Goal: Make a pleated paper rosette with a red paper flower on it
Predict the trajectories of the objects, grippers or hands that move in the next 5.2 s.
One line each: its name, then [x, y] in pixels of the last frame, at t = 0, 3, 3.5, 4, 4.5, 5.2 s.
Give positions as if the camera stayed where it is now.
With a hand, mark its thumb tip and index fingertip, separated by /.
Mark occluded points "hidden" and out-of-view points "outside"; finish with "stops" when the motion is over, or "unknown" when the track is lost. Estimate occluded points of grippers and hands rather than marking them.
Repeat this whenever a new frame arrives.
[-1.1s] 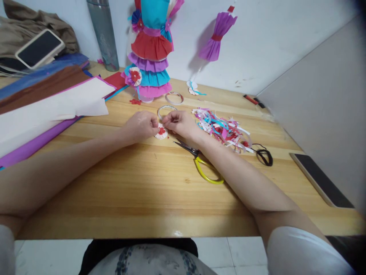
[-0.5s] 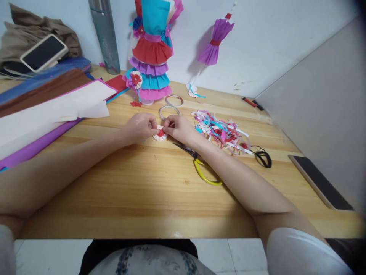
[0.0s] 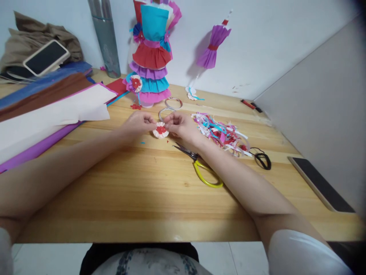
white pleated paper rosette with red flower: [161, 131] [163, 132] [163, 132] [163, 132] [163, 132] [160, 121]
right hand: [163, 127]/[165, 122] [162, 131]/[158, 108] [164, 135]/[156, 113] [164, 134]/[157, 113] [164, 133]/[157, 113] [168, 125]/[167, 122]

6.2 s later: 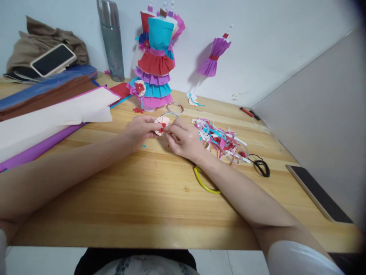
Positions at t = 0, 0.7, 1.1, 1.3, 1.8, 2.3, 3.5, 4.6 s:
right hand: [166, 133]/[161, 133] [170, 126]/[169, 128] [170, 127]/[170, 131] [170, 127]/[171, 132] [170, 130]/[168, 130] [167, 132]/[164, 134] [165, 134]/[164, 137] [171, 130]/[171, 126]

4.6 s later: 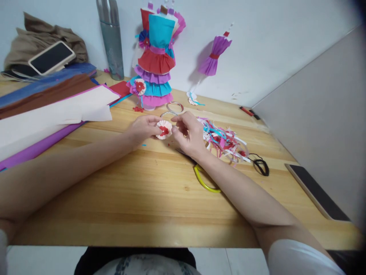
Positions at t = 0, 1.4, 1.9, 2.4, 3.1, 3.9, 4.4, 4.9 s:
white pleated paper rosette with red flower: [164, 130] [166, 130] [166, 132] [167, 130] [165, 125] [167, 123] [165, 123] [164, 122]
right hand: [171, 129]/[171, 124] [167, 126]/[168, 115] [166, 131]/[167, 116] [168, 127]/[169, 115] [169, 124]/[172, 127] stops

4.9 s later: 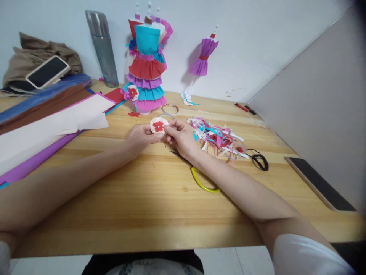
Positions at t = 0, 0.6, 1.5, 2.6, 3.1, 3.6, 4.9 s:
left hand: [165, 134]/[163, 134] [164, 137]/[162, 137] [165, 140]/[165, 133] [162, 130]/[158, 131] [162, 126]/[159, 131] [160, 124]/[160, 130] [165, 136]/[162, 128]
right hand: [162, 126]/[166, 129] [168, 121]/[169, 124] [167, 124]/[169, 127] [164, 126]/[170, 127] [162, 128]/[169, 131] [167, 123]/[169, 129] unknown

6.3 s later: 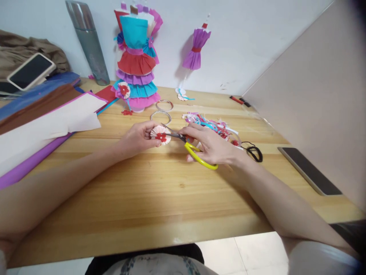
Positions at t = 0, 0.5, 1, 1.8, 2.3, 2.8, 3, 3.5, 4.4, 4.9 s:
white pleated paper rosette with red flower: [161, 136] [161, 136] [161, 136] [160, 136] [159, 134] [162, 136] [165, 144] [166, 135] stops
scissors with yellow and red handles: [185, 140] [184, 141] [185, 141] [185, 140] [188, 132] [183, 129] [180, 127] [182, 122] [183, 124] [188, 123]
left hand: [164, 145]/[165, 134] [165, 144]/[164, 136] [163, 144]/[162, 138] [162, 144]/[162, 135] [163, 143]/[163, 134] [164, 145]/[164, 117] [165, 151]/[167, 120] [168, 147]/[167, 122] [166, 142]/[164, 124] [164, 139]/[163, 126]
right hand: [181, 161]/[176, 139] [179, 159]/[177, 142] [180, 153]/[177, 142] [180, 150]/[177, 141] [181, 143]/[189, 142] unknown

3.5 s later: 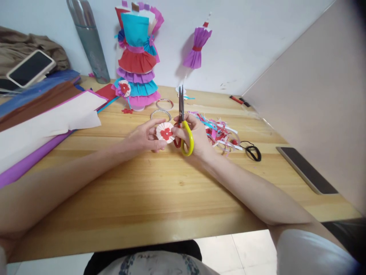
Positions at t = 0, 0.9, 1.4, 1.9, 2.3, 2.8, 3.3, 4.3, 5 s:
white pleated paper rosette with red flower: [166, 133] [167, 132] [166, 131] [162, 126] stops
scissors with yellow and red handles: [182, 121] [183, 123] [188, 122] [185, 126] [182, 128] [182, 129] [182, 130] stops
left hand: [168, 145]/[168, 121] [166, 141]/[165, 123] [164, 137]/[163, 124] [161, 132]/[158, 120] stops
right hand: [168, 127]/[176, 121] [170, 129]/[177, 123] [187, 128]/[188, 133] unknown

